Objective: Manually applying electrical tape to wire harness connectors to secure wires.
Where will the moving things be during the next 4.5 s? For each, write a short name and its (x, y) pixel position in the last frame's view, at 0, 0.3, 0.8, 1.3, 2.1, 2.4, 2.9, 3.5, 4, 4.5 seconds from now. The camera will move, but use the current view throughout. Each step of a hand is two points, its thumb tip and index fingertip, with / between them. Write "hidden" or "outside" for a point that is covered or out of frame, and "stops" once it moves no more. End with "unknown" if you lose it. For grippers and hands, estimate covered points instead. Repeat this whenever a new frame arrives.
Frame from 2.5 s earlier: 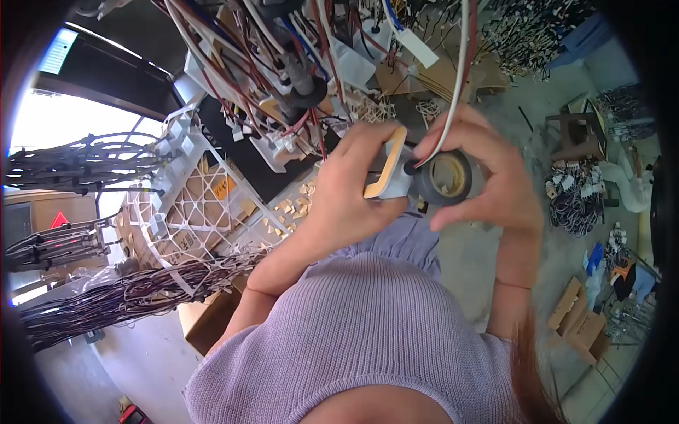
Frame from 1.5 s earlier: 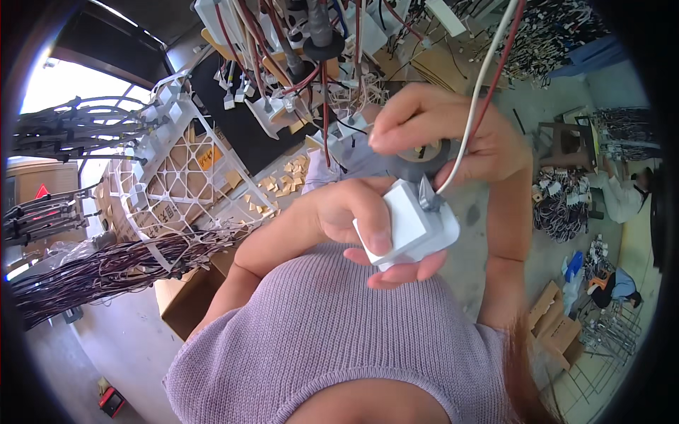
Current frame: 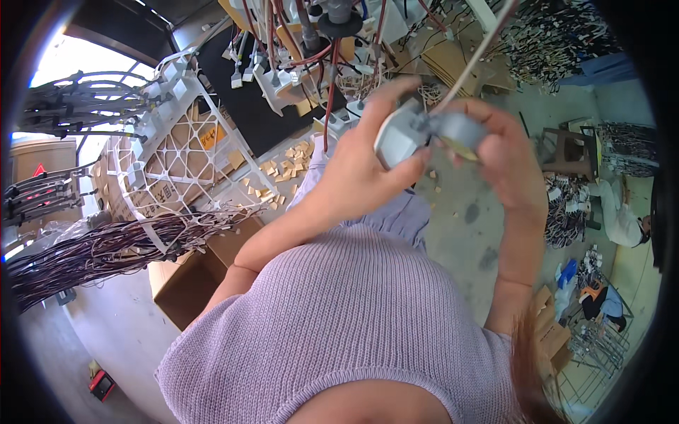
roll of grey electrical tape: (459, 134) (424, 147) (393, 124) (438, 135) hidden hidden hidden (536, 202) (480, 125) (471, 142)
white wired connector housing with yellow rim: (402, 136) (407, 213) (368, 105) (385, 124) (391, 209) (386, 188) (348, 146) (301, 98) stops
white wired connector housing with yellow rim: hidden hidden hidden hidden hidden hidden hidden (453, 114) (421, 116) (418, 115)
left hand: (422, 156)/(416, 110) (432, 198)/(460, 190) (413, 132)/(397, 98) (414, 115)/(417, 117) (416, 158)/(429, 173) (412, 208)/(416, 195) (253, 70)/(188, 63) (479, 118)/(452, 52) (425, 146)/(439, 78) (425, 126)/(438, 73)
right hand: (464, 166)/(438, 130) (435, 196)/(404, 88) (441, 159)/(416, 110) (439, 157)/(432, 112) (439, 182)/(444, 162) (455, 206)/(451, 211) outside (578, 130)/(540, 177) (469, 156)/(479, 93) (467, 181)/(454, 113)

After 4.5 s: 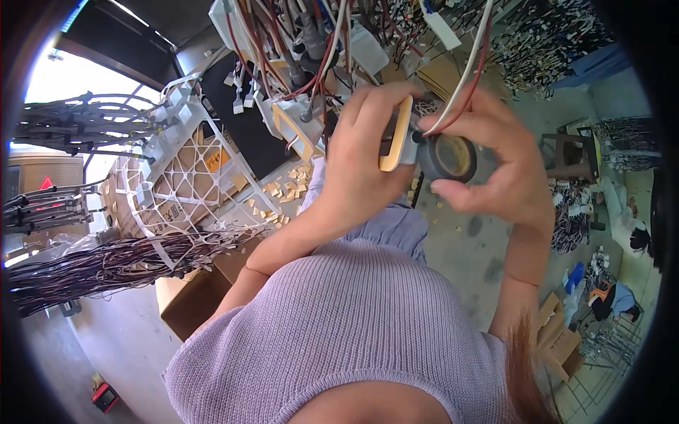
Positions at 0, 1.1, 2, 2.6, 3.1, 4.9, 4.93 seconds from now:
roll of grey electrical tape: (449, 158) hidden (428, 153) (413, 142) (387, 125) (523, 116) (496, 106)
white wired connector housing with yellow rim: (400, 136) (410, 211) (401, 211) (404, 193) (398, 158) (281, 183) (277, 174)
left hand: (409, 146)/(415, 95) (382, 224)/(443, 245) (381, 127)/(442, 194) (395, 128)/(427, 179) (424, 163)/(417, 124) (286, 171)/(291, 177) (277, 159)/(282, 164)
right hand: (448, 195)/(430, 132) (437, 169)/(428, 175) (429, 198)/(393, 130) (440, 180)/(439, 102) (442, 184)/(425, 126) (556, 83)/(520, 78) (521, 67)/(487, 65)

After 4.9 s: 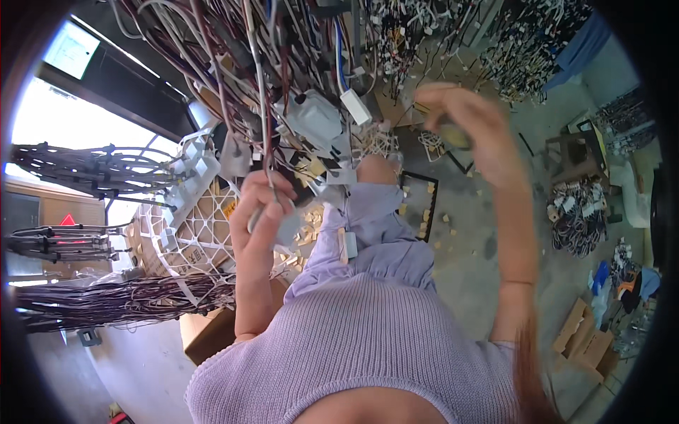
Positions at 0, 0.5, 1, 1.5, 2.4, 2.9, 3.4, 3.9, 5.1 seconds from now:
roll of grey electrical tape: (454, 135) (511, 120) (500, 206) (349, 156) (456, 149) (347, 178) (354, 223) (356, 255) (365, 212)
white wired connector housing with yellow rim: (277, 222) (499, 194) hidden hidden hidden hidden hidden hidden hidden
white wired connector housing with yellow rim: hidden hidden hidden (295, 162) (284, 230) (283, 209) (279, 190) (295, 188) (328, 218)
left hand: (274, 210)/(281, 213) (219, 183)/(227, 171) (313, 100)/(286, 82) (268, 149)/(279, 133) (322, 238)/(242, 185) (252, 191)/(308, 160) (270, 183)/(302, 138) (294, 179)/(313, 137) (348, 238)/(323, 180)
right hand: (469, 90)/(442, 97) (552, 95)/(522, 100) (551, 201)/(498, 187) (345, 109)/(310, 114) (466, 112)/(445, 111) (345, 213)/(334, 148) (359, 263)/(334, 194) (363, 289)/(336, 245) (369, 253)/(347, 189)

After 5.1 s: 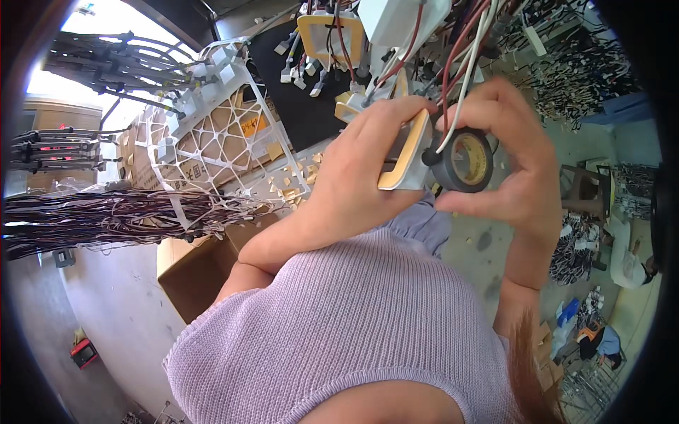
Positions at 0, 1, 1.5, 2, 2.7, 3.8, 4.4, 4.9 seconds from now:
roll of grey electrical tape: (464, 160) (511, 161) (458, 180) (421, 194) (394, 150) (431, 145) (413, 127) (440, 121)
white wired connector housing with yellow rim: (407, 154) (353, 114) (403, 149) (402, 127) (420, 230) (396, 131) (392, 195) (372, 149)
left hand: (420, 184)/(420, 110) (399, 159)/(414, 100) (414, 176)/(421, 110) (426, 144)/(407, 87) (379, 258)/(442, 291) (417, 151)/(413, 113) (380, 133)/(427, 167) (389, 154)/(399, 122)
right hand: (446, 206)/(458, 128) (493, 203)/(493, 125) (440, 225)/(456, 146) (427, 259)/(441, 117) (456, 197)/(369, 145) (445, 177)/(422, 127) (430, 191)/(378, 101) (424, 160)/(406, 126)

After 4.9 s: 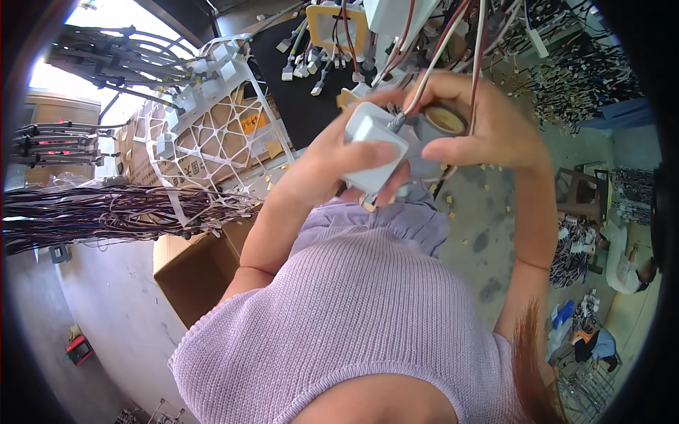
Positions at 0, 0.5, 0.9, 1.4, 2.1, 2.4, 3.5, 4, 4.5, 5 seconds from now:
roll of grey electrical tape: (442, 123) (411, 126) (412, 133) (445, 134) (449, 173) (465, 210) (575, 158) (398, 116) (423, 142) (435, 157)
white wired connector housing with yellow rim: (373, 148) (389, 196) (374, 144) (372, 191) (377, 188) (384, 219) (453, 102) stops
left hand: (392, 154)/(401, 122) (390, 132)/(428, 171) (405, 158)/(392, 118) (399, 160)/(418, 167) (407, 187)/(411, 186) (392, 227)/(414, 195) (374, 93)/(361, 61) (395, 78)/(387, 39) (396, 176)/(371, 112) (394, 182)/(383, 125)
right hand: (426, 161)/(409, 127) (427, 174)/(401, 83) (438, 174)/(419, 132) (426, 178)/(413, 128) (426, 192)/(425, 175) (431, 225)/(444, 215) (575, 159)/(593, 136) (399, 150)/(394, 84) (452, 163)/(407, 110) (408, 177)/(434, 133)

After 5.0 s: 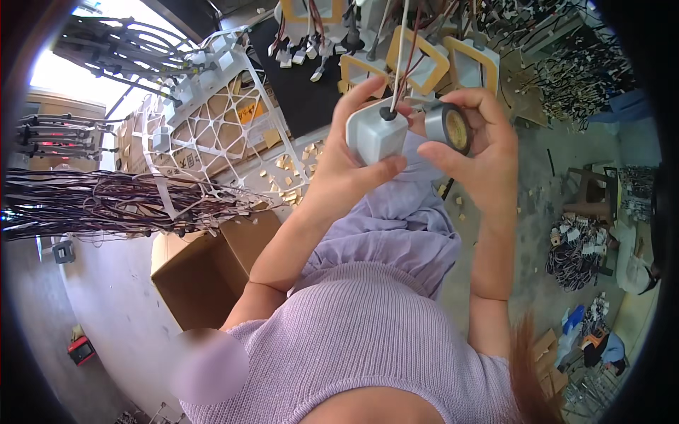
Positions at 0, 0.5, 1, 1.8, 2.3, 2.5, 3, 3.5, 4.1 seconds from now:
roll of grey electrical tape: (449, 128) (441, 146) (401, 176) (398, 137) (443, 148) (418, 161) (399, 148) (349, 117) (370, 118)
white wired connector housing with yellow rim: (377, 134) (389, 146) (395, 129) (390, 223) (390, 168) (379, 145) (377, 209) (359, 147) (379, 153)
left hand: (402, 160)/(387, 97) (394, 170)/(407, 104) (407, 148)/(401, 91) (351, 244)/(426, 265) (388, 212)/(416, 179) (397, 168)/(398, 132) (370, 124)/(432, 200) (392, 150)/(395, 146) (408, 163)/(388, 122)
right hand: (418, 151)/(445, 103) (416, 181)/(433, 121) (395, 230)/(417, 90) (424, 190)/(415, 183) (445, 171)/(417, 154) (413, 176)/(396, 131) (425, 210)/(369, 121) (438, 157)/(408, 129) (437, 129)/(416, 116)

